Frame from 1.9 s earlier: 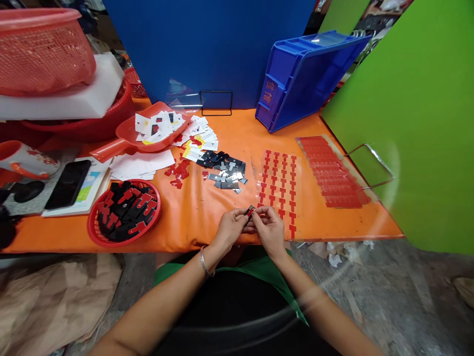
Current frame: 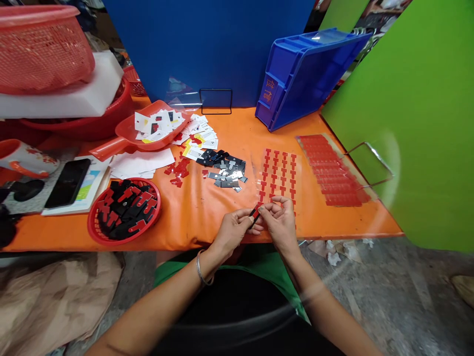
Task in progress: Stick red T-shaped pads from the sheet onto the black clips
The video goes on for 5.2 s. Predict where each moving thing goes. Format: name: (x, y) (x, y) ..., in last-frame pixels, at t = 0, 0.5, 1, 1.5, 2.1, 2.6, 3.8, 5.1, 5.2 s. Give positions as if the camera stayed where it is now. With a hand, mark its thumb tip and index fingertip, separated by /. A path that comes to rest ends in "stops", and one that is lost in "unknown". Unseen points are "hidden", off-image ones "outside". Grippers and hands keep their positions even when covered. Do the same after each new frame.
black clip: (255, 214) (251, 214) (210, 206) hidden hidden hidden hidden hidden hidden
red T-shaped pad: (256, 211) (253, 212) (211, 205) hidden hidden hidden hidden hidden hidden
black clip: hidden hidden hidden (236, 190) (229, 199) (228, 202) (263, 198) (259, 205) (259, 205)
left hand: (259, 216)/(262, 215) (258, 215)/(256, 219) (208, 206)/(212, 209) (135, 198)/(136, 188) (227, 199)/(229, 196) (226, 202)/(227, 202) (262, 200)/(263, 199) (260, 212)/(264, 206) (262, 212)/(265, 206)
right hand: (260, 206)/(272, 200) (256, 207)/(256, 207) (253, 204)/(249, 210) (240, 192)/(238, 194) (235, 196)/(231, 198) (237, 205)/(228, 199) (273, 206)/(271, 209) (264, 205)/(268, 205) (263, 205)/(267, 206)

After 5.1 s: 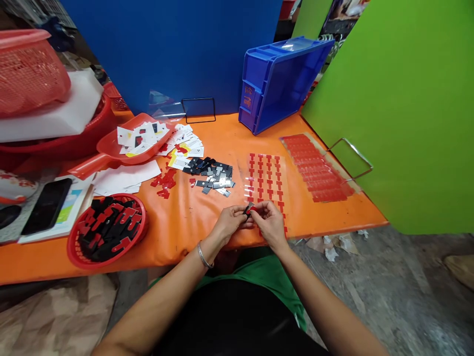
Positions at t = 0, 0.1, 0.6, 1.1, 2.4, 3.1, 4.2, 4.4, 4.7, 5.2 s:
red T-shaped pad: (252, 211) (252, 211) (250, 210) (251, 209) (242, 206) hidden hidden hidden hidden hidden
left hand: (249, 216)/(252, 209) (250, 216)/(252, 210) (253, 215)/(254, 210) (253, 212)/(253, 210) (234, 209)/(240, 208) (122, 228)/(125, 217) (209, 219)/(210, 208) (215, 217)/(218, 217) (215, 219)/(218, 218) (216, 215)/(219, 214)
right hand: (251, 209)/(256, 209) (251, 209)/(255, 209) (251, 209)/(255, 209) (256, 208)/(256, 208) (255, 201)/(255, 207) (246, 210)/(249, 213) (224, 211)/(222, 214) (226, 217)/(220, 218) (228, 220)/(216, 217) (260, 220)/(257, 222)

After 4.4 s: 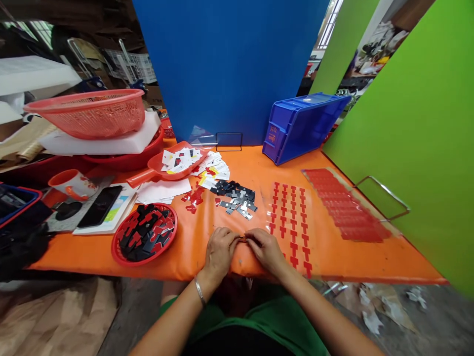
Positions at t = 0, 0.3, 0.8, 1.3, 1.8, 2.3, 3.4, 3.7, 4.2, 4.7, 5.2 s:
black clip: (243, 237) (242, 239) (245, 236) (271, 238) (268, 239) (253, 244) stops
red T-shaped pad: hidden hidden (285, 259) (283, 259) (300, 256) (259, 248) (255, 245) stops
left hand: (238, 238)/(240, 238) (238, 239)/(240, 239) (241, 235)/(243, 235) (276, 241)/(271, 242) (272, 242)/(270, 241) (254, 252)/(255, 244) (254, 251)/(255, 245) stops
right hand: (249, 239)/(243, 239) (251, 242)/(240, 237) (284, 248)/(281, 249) (286, 257)/(284, 256) (297, 249)/(298, 253) (260, 245)/(265, 246) (254, 245)/(259, 245) stops

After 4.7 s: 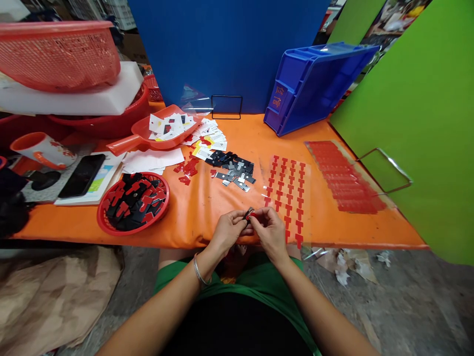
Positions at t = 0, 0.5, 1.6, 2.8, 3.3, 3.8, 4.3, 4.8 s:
black clip: hidden hidden hidden (242, 185) (237, 215) (240, 219) (272, 218) (275, 217)
left hand: (252, 220)/(252, 215) (250, 218)/(251, 215) (255, 218)/(253, 217) (191, 208)/(198, 201) (235, 219)/(238, 217) (235, 220)/(238, 219) (272, 219)/(267, 219) (279, 220)/(272, 219)
right hand: (251, 215)/(255, 216) (253, 215)/(254, 215) (254, 211)/(255, 213) (245, 192)/(245, 192) (253, 220)/(241, 209) (250, 223)/(240, 212) (296, 234)/(295, 237) (291, 233)/(288, 236)

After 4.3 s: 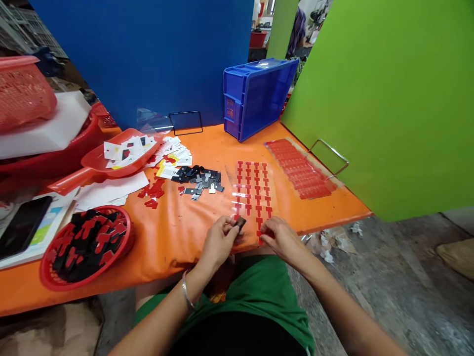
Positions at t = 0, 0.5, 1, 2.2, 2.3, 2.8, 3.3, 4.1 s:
black clip: (240, 223) (244, 221) (244, 221) (229, 226) stops
red T-shaped pad: (259, 234) (260, 236) (265, 235) (232, 227) stops
left hand: (240, 224)/(235, 225) (248, 223)/(241, 223) (244, 225)/(241, 224) (233, 233)/(232, 225) (233, 233)/(231, 225) (233, 233)/(232, 225) (233, 232)/(232, 225) (233, 229)/(231, 225)
right hand: (266, 233)/(265, 235) (262, 233)/(260, 236) (266, 230)/(270, 233) (230, 225)/(237, 225) stops

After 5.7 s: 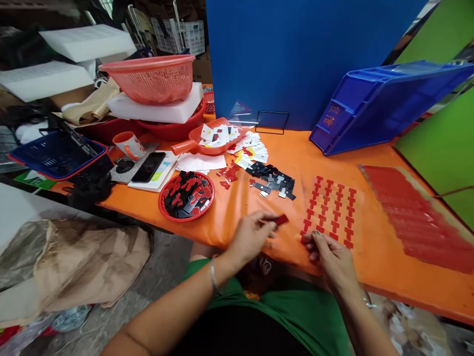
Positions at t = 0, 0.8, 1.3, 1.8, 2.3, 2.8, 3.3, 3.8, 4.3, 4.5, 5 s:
black clip: hidden (283, 188) (266, 229) (285, 236) (279, 230) (279, 228) (319, 232) (314, 230) (314, 228) (302, 236) (299, 236)
red T-shaped pad: hidden hidden hidden hidden hidden hidden (328, 248) (331, 247) (340, 245) (311, 243) (303, 240)
left hand: (273, 222)/(276, 217) (209, 197)/(213, 191) (267, 228)/(266, 227) (282, 237)/(282, 234) (275, 229)/(277, 230) (276, 228)/(276, 228) (322, 237)/(316, 234) (319, 233)/(312, 232) (319, 235)/(311, 227) (307, 245)/(303, 233) (301, 248)/(301, 237)
right hand: (311, 231)/(304, 238) (283, 191)/(282, 189) (281, 236)/(274, 228) (292, 235)/(288, 240) (290, 235)/(281, 227) (311, 239)/(306, 232) (332, 247)/(332, 249) (337, 247)/(334, 249) (342, 242)/(346, 244) (317, 239)/(321, 242) (302, 238)/(307, 239)

